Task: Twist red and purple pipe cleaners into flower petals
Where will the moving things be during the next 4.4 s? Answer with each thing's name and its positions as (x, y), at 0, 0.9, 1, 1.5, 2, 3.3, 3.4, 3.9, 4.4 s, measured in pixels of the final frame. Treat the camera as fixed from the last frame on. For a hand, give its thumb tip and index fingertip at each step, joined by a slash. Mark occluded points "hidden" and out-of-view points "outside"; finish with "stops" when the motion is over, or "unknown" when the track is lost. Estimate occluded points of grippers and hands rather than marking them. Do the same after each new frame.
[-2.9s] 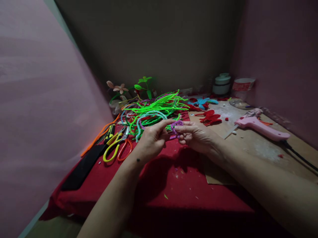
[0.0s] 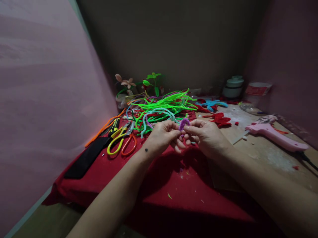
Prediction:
right hand: (182, 127)/(190, 128) (183, 131)/(188, 133) (182, 131)/(187, 132) (186, 127)/(186, 123) (187, 123)/(187, 124) (183, 126)/(185, 130) (183, 126)/(186, 131) (183, 128)/(188, 132) (186, 130)/(186, 132)

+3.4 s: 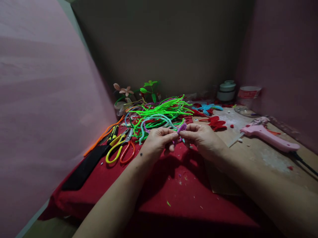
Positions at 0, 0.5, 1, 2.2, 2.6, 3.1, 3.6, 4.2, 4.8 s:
purple pipe cleaner petal: (181, 130) (181, 129) (182, 130) (182, 133) (180, 137) stops
left hand: (180, 135)/(177, 141) (182, 136)/(180, 139) (178, 136)/(180, 139) (180, 139)/(179, 143) stops
right hand: (179, 132)/(183, 137) (180, 134)/(184, 138) (182, 136)/(183, 137) (183, 141)/(182, 140) (181, 130)/(183, 133) (180, 132)/(180, 136) (180, 130)/(179, 136) (182, 127)/(183, 132) (180, 131)/(184, 137)

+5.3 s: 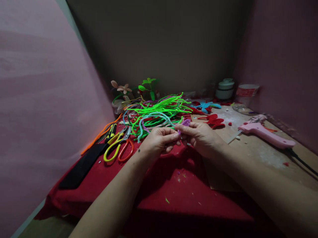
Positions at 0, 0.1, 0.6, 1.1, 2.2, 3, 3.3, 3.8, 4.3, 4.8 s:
purple pipe cleaner petal: (184, 126) (184, 125) (186, 124) (184, 128) (179, 141) (176, 137) (176, 137) (178, 139) (181, 135) (181, 136)
left hand: (181, 135)/(179, 141) (181, 135)/(179, 141) (182, 140)/(180, 143) (178, 137)/(173, 139) (178, 131)/(176, 136) (178, 134)/(177, 140) (177, 135)/(176, 139) (176, 129)/(173, 136) (179, 138)/(176, 140) (180, 137)/(177, 140)
right hand: (178, 127)/(178, 131) (177, 129)/(179, 133) (180, 127)/(182, 132) (178, 132)/(183, 137) (174, 142)/(178, 148) (174, 144)/(177, 148) (175, 143)/(177, 145) (176, 140)/(177, 141) (177, 135)/(180, 136) (179, 137)/(180, 137)

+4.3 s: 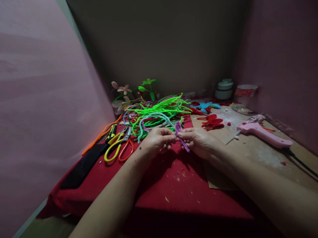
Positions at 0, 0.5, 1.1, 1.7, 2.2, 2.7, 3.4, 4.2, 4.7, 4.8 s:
left hand: (178, 138)/(175, 140) (179, 137)/(176, 140) (180, 138)/(177, 137) (179, 137)/(177, 136) (181, 138)/(178, 136) (183, 138)/(181, 136) (181, 137)/(178, 137) (178, 131)/(175, 135) (176, 131)/(175, 133) (176, 131)/(175, 132)
right hand: (177, 135)/(179, 136) (178, 137)/(180, 137) (178, 136)/(182, 136) (179, 136)/(181, 135) (178, 135)/(182, 136) (177, 136)/(181, 137) (177, 136)/(181, 137) (175, 138)/(179, 143) (174, 141)/(177, 145) (175, 142)/(178, 145)

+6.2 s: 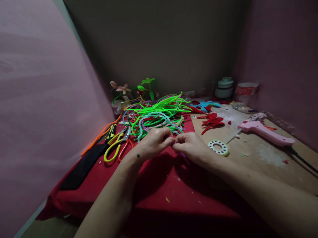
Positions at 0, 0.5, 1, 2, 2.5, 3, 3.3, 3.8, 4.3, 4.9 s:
purple pipe cleaner petal: (175, 142) (175, 139) (175, 139) (176, 140) (176, 140) (176, 142) (176, 142) (176, 141) (177, 139) (185, 126)
left hand: (173, 139)/(171, 143) (175, 128)/(172, 135) (175, 128)/(173, 134) (177, 129)/(176, 133) (174, 128)/(174, 132) (174, 128)/(171, 133) (174, 128)/(171, 133) (175, 128)/(173, 132) (176, 130)/(176, 133) (190, 134)/(185, 141)
right hand: (175, 147)/(178, 151) (174, 143)/(177, 145) (174, 140)/(177, 144) (173, 139)/(176, 145) (174, 143)/(176, 146) (173, 143)/(176, 148) (174, 142)/(174, 146) (174, 140)/(176, 143) (174, 140)/(176, 142) (181, 126)/(184, 128)

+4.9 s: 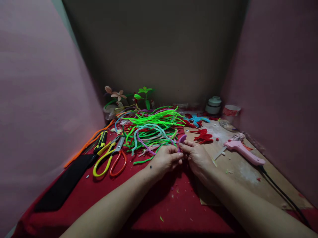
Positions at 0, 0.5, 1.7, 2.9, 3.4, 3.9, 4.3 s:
purple pipe cleaner petal: (180, 142) (178, 147) (176, 143) (205, 139) stops
long purple pipe cleaner: (147, 148) (147, 148) (147, 148) (147, 148) (159, 154) (176, 147) (187, 143)
left hand: (186, 153)/(181, 158) (176, 151)/(175, 152) (179, 147)/(173, 152) (150, 126)/(150, 127) (144, 146)/(145, 149) (153, 141)/(154, 143) (168, 149)/(168, 147)
right hand: (178, 144)/(180, 145) (176, 146)/(180, 151) (178, 145)/(178, 144) (164, 176)/(161, 177) (164, 178)/(160, 180) (167, 157)/(163, 150) (174, 146)/(173, 147)

